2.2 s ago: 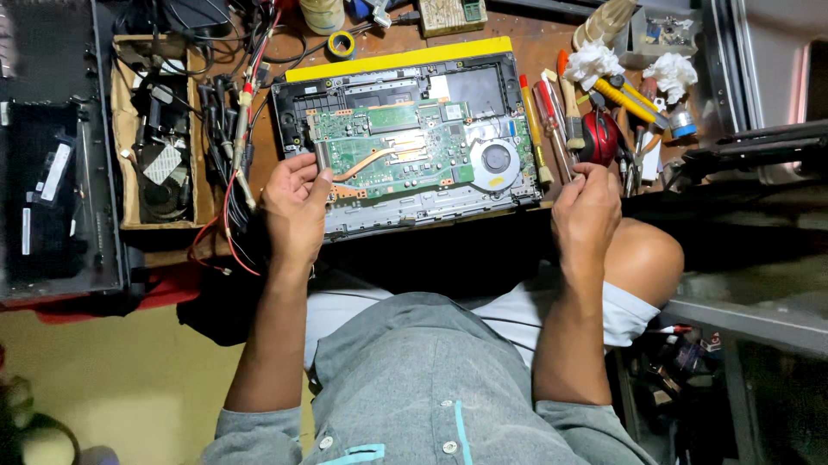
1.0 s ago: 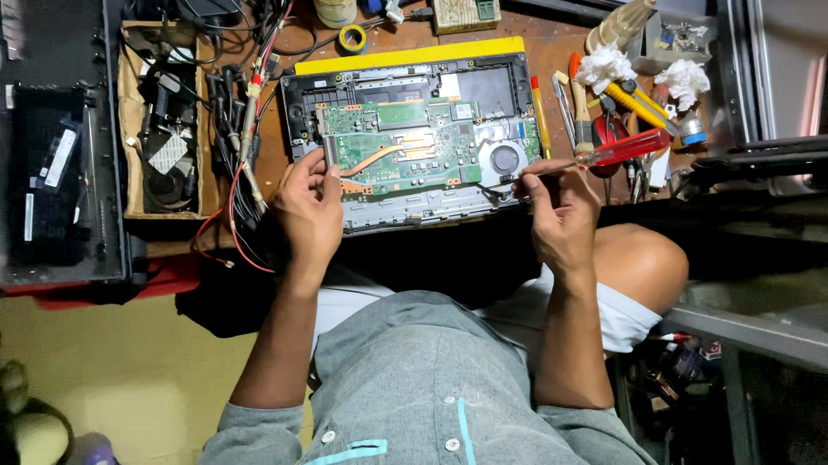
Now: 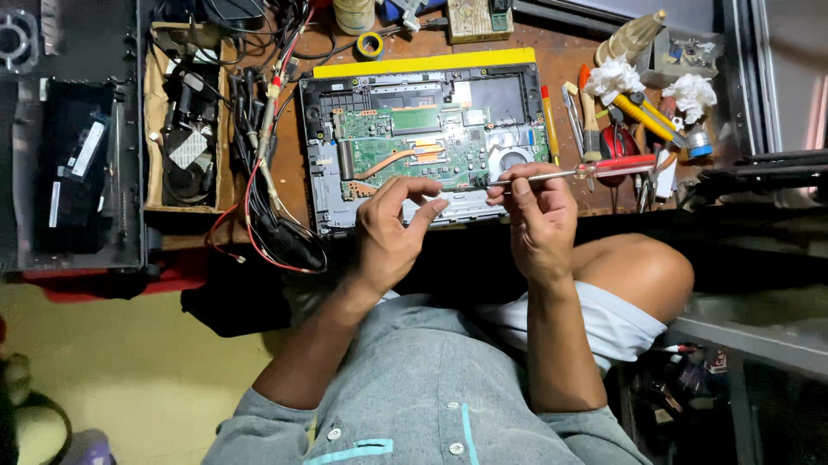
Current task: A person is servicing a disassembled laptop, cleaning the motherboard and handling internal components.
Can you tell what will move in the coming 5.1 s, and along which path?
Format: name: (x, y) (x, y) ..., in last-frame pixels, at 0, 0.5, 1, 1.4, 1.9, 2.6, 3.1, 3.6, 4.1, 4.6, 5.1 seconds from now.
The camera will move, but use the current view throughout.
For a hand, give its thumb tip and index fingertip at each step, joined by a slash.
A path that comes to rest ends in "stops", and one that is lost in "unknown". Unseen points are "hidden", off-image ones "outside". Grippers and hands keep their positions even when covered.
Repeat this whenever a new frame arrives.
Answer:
red-handled screwdriver: (580, 171) (560, 177) (529, 121) (491, 119) (493, 119) (478, 128) (476, 128) (466, 139) (468, 147) (470, 140) (470, 138)
green laptop motherboard with copper heat pipe: (413, 150) (413, 150) (412, 152) (403, 153) (393, 163) (380, 173) (377, 175) (375, 180) (379, 181) stops
left hand: (443, 200)/(436, 188) (461, 191)/(461, 186) (336, 159)/(325, 149) (342, 172)/(336, 164) (325, 188)/(324, 182) (300, 193)/(305, 184) (304, 195)/(308, 185) (314, 199)/(315, 192) (369, 233)/(357, 222) (418, 235)/(411, 222) (427, 228)/(423, 224)
right hand: (520, 178)/(518, 175) (494, 185)/(493, 182) (512, 154)/(496, 153) (478, 157)/(486, 148) (470, 158)/(481, 145) (459, 167)/(472, 154) (461, 173)/(477, 157) (457, 178)/(472, 161) (451, 186)/(468, 170) (460, 172)/(467, 163) (459, 177)/(468, 163)

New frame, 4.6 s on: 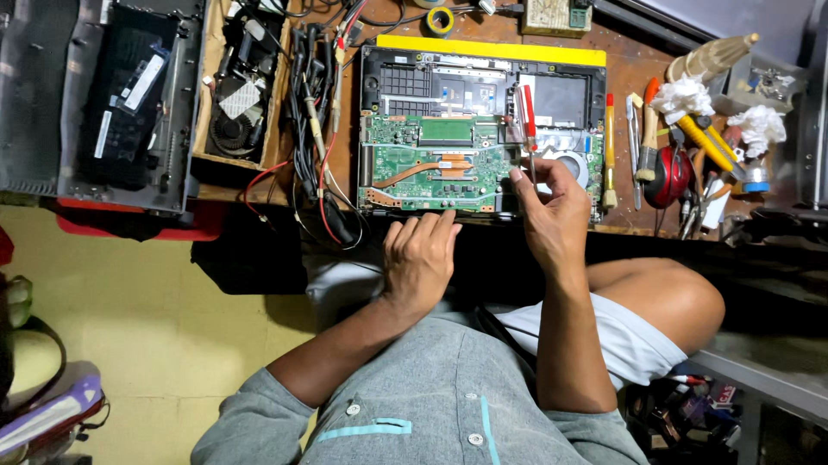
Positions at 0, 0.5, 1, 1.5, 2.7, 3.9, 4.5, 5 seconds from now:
red-handled screwdriver: (532, 138) (535, 136) (517, 151) (528, 149) (522, 134) (546, 131) (652, 150) (655, 142)
left hand: (460, 227)/(453, 213) (470, 222)/(466, 216) (450, 198)/(446, 196) (382, 140)/(389, 131) (376, 145)/(359, 130) (375, 144)/(359, 128) (441, 154)/(415, 123) (459, 173)/(432, 138)
right hand: (515, 169)/(523, 161) (512, 175)/(522, 162) (499, 185)/(517, 169) (505, 186)/(524, 170) (505, 174)/(524, 159) (530, 169)/(542, 158) (628, 176)/(636, 158) (626, 177)/(622, 158)

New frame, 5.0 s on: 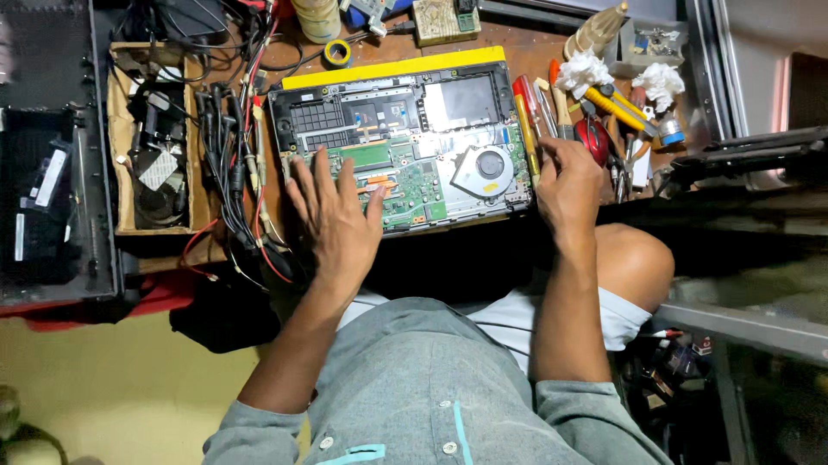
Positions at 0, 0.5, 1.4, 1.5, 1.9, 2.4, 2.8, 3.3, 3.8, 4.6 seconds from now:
metal tweezers: (546, 106) (546, 106) (546, 106) (546, 106) (546, 106) (546, 106) (546, 106) (542, 103) (540, 85) (428, 135)
white ribbon cable with blue ends: (474, 136) (449, 143) (457, 141) (457, 141) (452, 141) (465, 140) stops
left hand: (381, 189)/(347, 163) (453, 178)/(421, 138) (438, 181)/(427, 138) (438, 181)/(427, 138) (436, 181)/(422, 139) (437, 187)/(414, 148) unknown
right hand: (546, 156)/(537, 140) (449, 159)/(442, 139) (449, 160)/(442, 138) (448, 160)/(443, 139) (451, 147)/(446, 137) (459, 144)/(457, 131) (548, 128)/(550, 122) (554, 123)/(556, 121) (555, 86)/(559, 89) (441, 122)/(456, 113)

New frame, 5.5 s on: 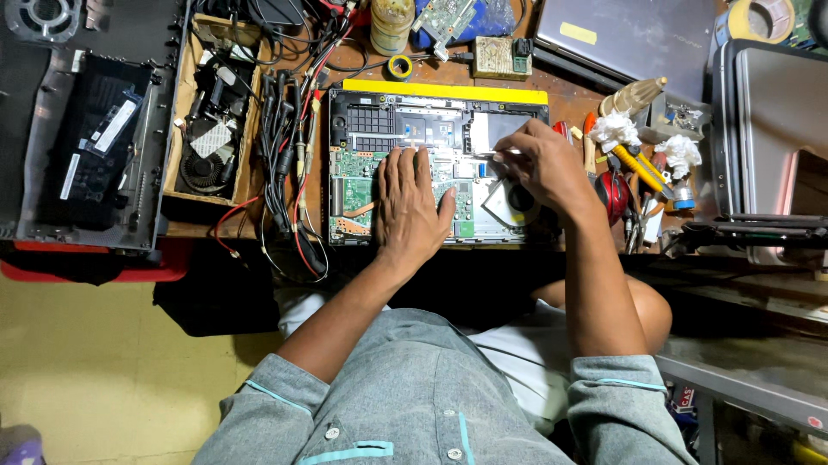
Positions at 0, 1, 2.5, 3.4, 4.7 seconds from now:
metal tweezers: (493, 155) (481, 157) (467, 150) stops
right hand: (505, 165)/(498, 154) (501, 154)/(495, 154) (479, 149)/(474, 151) (475, 149)/(471, 150) (489, 138)/(482, 139)

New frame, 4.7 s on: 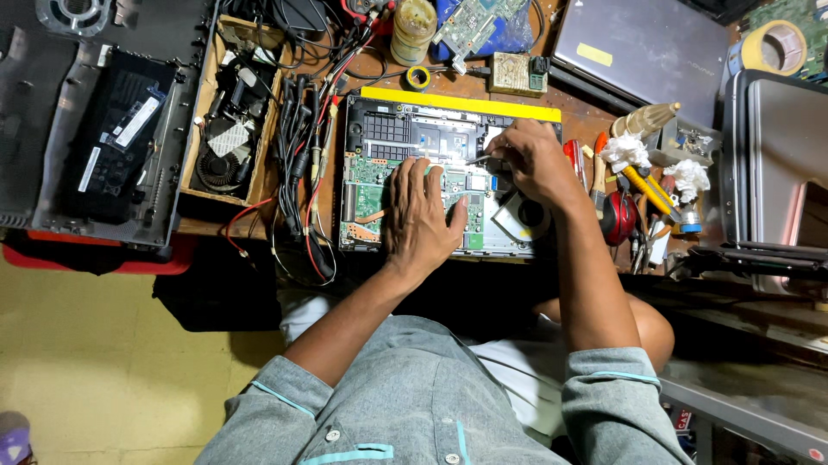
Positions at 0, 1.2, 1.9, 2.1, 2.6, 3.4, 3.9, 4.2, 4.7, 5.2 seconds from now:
metal tweezers: (483, 159) (475, 160) (470, 161) (471, 161) (471, 162) (479, 155) (493, 146) (485, 161) (399, 152) (398, 152)
left hand: (462, 201)/(439, 175) (462, 202)/(439, 176) (460, 202)/(438, 177) (461, 203)/(439, 177) (460, 203)/(440, 178) (459, 205)/(439, 180) (451, 202)/(436, 177) (361, 165)/(359, 152) (340, 159)/(349, 148) (341, 156)/(348, 143)
right hand: (502, 153)/(495, 153) (488, 158)/(484, 159) (482, 163)/(472, 160) (483, 164)/(478, 161) (482, 164)/(478, 163) (489, 158)/(485, 157) (505, 152)/(501, 149) (487, 163)/(485, 156) (416, 149)/(409, 151) (411, 148)/(401, 150)

